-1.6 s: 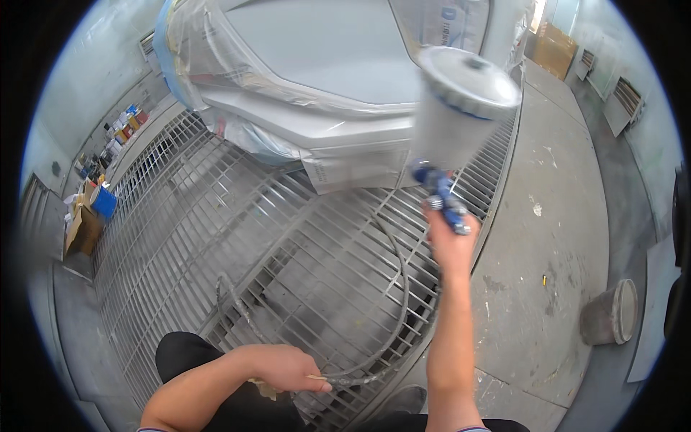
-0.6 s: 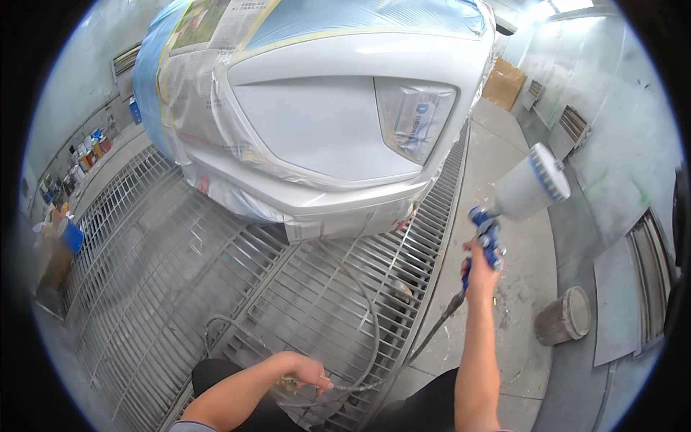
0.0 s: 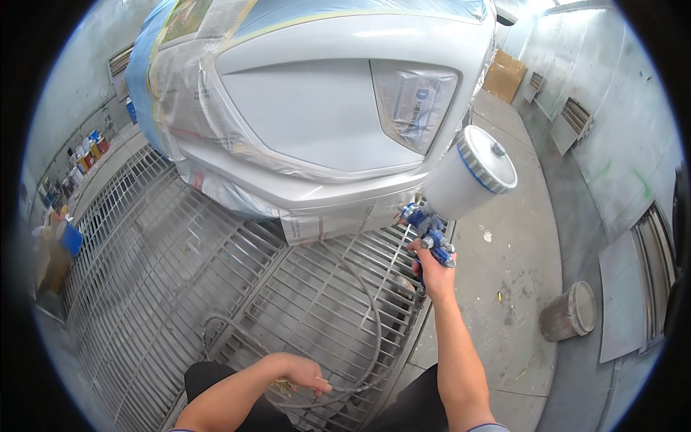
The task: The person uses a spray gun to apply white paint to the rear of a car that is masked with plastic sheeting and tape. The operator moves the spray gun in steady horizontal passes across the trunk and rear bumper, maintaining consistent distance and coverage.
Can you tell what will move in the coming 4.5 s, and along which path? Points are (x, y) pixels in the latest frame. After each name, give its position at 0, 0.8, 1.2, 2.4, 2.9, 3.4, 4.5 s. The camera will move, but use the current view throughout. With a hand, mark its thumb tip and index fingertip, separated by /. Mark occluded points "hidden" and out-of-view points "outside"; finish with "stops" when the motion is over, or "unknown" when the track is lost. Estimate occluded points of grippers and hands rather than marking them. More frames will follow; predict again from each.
blue spray gun with white paint cup: (443, 203) (417, 207) (363, 195) (471, 175) (473, 176) (461, 189) (446, 179)
right hand: (419, 242)/(414, 247) (388, 248)/(386, 256) (327, 245)/(326, 249) (441, 210)/(435, 221) (443, 211)/(440, 212) (435, 228)/(432, 240) (411, 227)/(413, 239)

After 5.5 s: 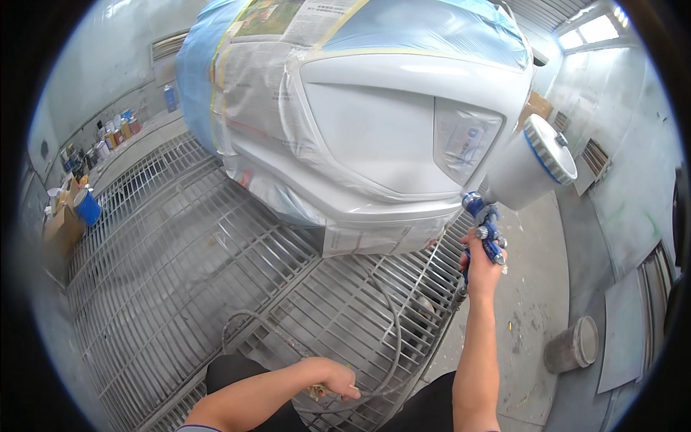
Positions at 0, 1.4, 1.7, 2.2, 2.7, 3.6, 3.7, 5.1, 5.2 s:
blue spray gun with white paint cup: (501, 190) (513, 164) (540, 182) (429, 150) (456, 150) (429, 169) (395, 169) (514, 192) (526, 194)
grey air hose: (383, 389) (390, 389) (388, 386) (383, 381) (383, 368) (372, 354) (370, 349) (396, 347) (395, 344)
left hand: (359, 397)/(342, 400) (365, 397)/(347, 401) (364, 393)/(350, 398) (356, 393)/(342, 397) (358, 386)/(342, 390) (353, 379)/(328, 379) (353, 378)/(331, 379) (379, 373)/(363, 374) (379, 372)/(363, 373)
right hand: (473, 231)/(467, 241) (482, 206)/(475, 220) (507, 212)/(499, 224) (388, 207)/(393, 209) (415, 189)/(411, 198) (377, 204)/(379, 204) (346, 201)/(348, 203) (466, 204)/(467, 198) (483, 202)/(476, 207)

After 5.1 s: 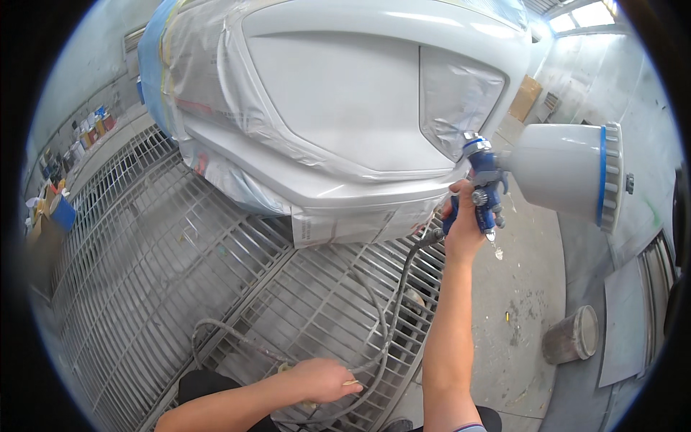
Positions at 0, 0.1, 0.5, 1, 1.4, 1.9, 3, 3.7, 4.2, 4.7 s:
blue spray gun with white paint cup: (523, 168) (539, 171) (561, 179) (540, 170) (545, 192) (547, 145) (542, 105) (496, 168) (585, 152) (600, 147)
grey air hose: (380, 356) (379, 353) (378, 342) (371, 343) (372, 358) (375, 371) (393, 408) (390, 418) (390, 373) (380, 375)
left hand: (361, 388)/(344, 387) (361, 387)/(344, 385) (355, 383)/(342, 382) (350, 386)/(336, 384) (341, 400)/(320, 401) (361, 431)/(348, 425) outside/(336, 425) outside/(331, 426) (351, 413)/(339, 406) (316, 378)/(309, 370)
right hand: (463, 184)/(463, 176) (485, 181)/(475, 187) (511, 177)/(500, 178) (486, 173)/(478, 177) (492, 202)/(484, 206) (513, 194)/(511, 213) (509, 160)/(508, 176) (470, 215)/(470, 233) (525, 178)/(519, 187) (565, 191)/(553, 206)

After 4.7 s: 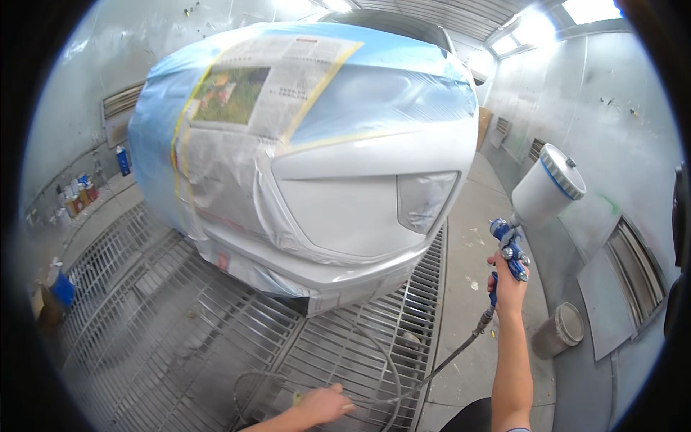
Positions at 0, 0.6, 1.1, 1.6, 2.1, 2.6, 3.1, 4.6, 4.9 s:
blue spray gun with white paint cup: (525, 214) (435, 205) (349, 169) (490, 171) (533, 149) (411, 125) (415, 85) (281, 46) (392, 45)
grey air hose: (399, 396) outside outside outside (429, 416) outside outside outside outside
left hand: (353, 410)/(344, 407) outside/(277, 431) outside outside outside outside outside outside outside
right hand: (499, 252)/(493, 261) (412, 263)/(417, 276) (329, 244)/(336, 255) (478, 225)/(477, 239) (523, 193)/(524, 208) (415, 199)/(426, 217) (429, 142)/(428, 153) (310, 101)/(329, 113) (418, 90)/(427, 99)

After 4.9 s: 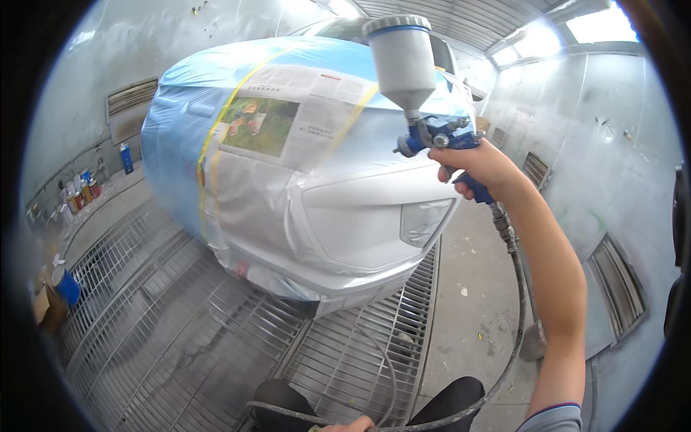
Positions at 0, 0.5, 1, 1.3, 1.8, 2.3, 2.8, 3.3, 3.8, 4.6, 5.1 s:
blue spray gun with white paint cup: (416, 110) (506, 121) (532, 191) (518, 211) (536, 177) (530, 136) (519, 122) (519, 127) (516, 138) (527, 147) (527, 149)
grey air hose: (466, 413) (515, 336) (450, 307) (506, 322) (502, 312) (526, 275) (517, 247) (512, 257) (503, 264) (510, 271) (521, 270)
left hand: outside (465, 388)/(463, 383) (424, 374)/(416, 373) (523, 366)/(515, 372) (489, 372)/(485, 377) (501, 339)/(497, 344) (508, 322)/(506, 328) (513, 324)/(513, 328) (518, 336)/(512, 338) (519, 329)/(515, 333) (521, 325)/(516, 328)
right hand: (432, 154)/(438, 157) (511, 146)/(511, 150) (518, 204)/(514, 199) (510, 229)/(503, 225) (529, 203)/(522, 201) (533, 158)/(530, 160) (521, 139)/(518, 141) (519, 146)/(514, 145) (514, 153)/(508, 155) (527, 167)/(521, 167) (528, 167)/(524, 172)

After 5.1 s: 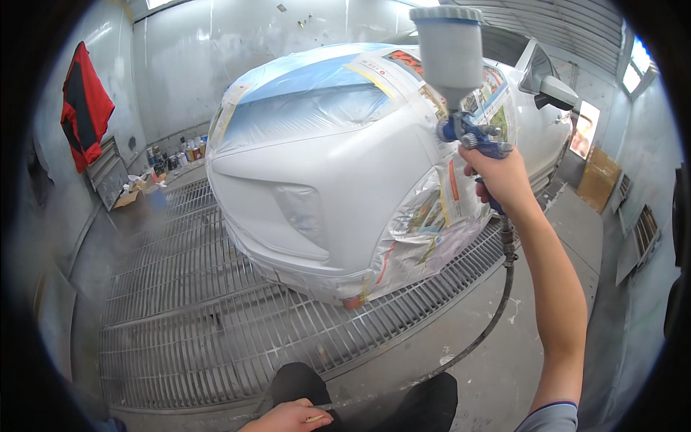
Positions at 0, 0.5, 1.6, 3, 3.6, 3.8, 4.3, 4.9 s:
blue spray gun with white paint cup: (458, 108) (438, 128) (436, 188) (469, 219) (384, 259) (409, 257) (451, 266) (407, 276)
grey air hose: (445, 367) (427, 385) (403, 395) (371, 396) (360, 400) (363, 402) (362, 389) (352, 395)
left hand: (329, 422)/(330, 419) (312, 429)/(313, 427) (314, 429)/(312, 429) (327, 411)/(324, 410) (336, 411)/(328, 414) (337, 409)/(330, 411) (335, 397)/(332, 396) (333, 402)/(329, 402)
right hand: (463, 149)/(471, 164) (437, 176)/(442, 179) (423, 240)/(424, 246) (446, 253)/(447, 259) (364, 295)/(367, 298) (387, 292)/(389, 296) (424, 295)/(426, 300) (388, 305)/(389, 308)

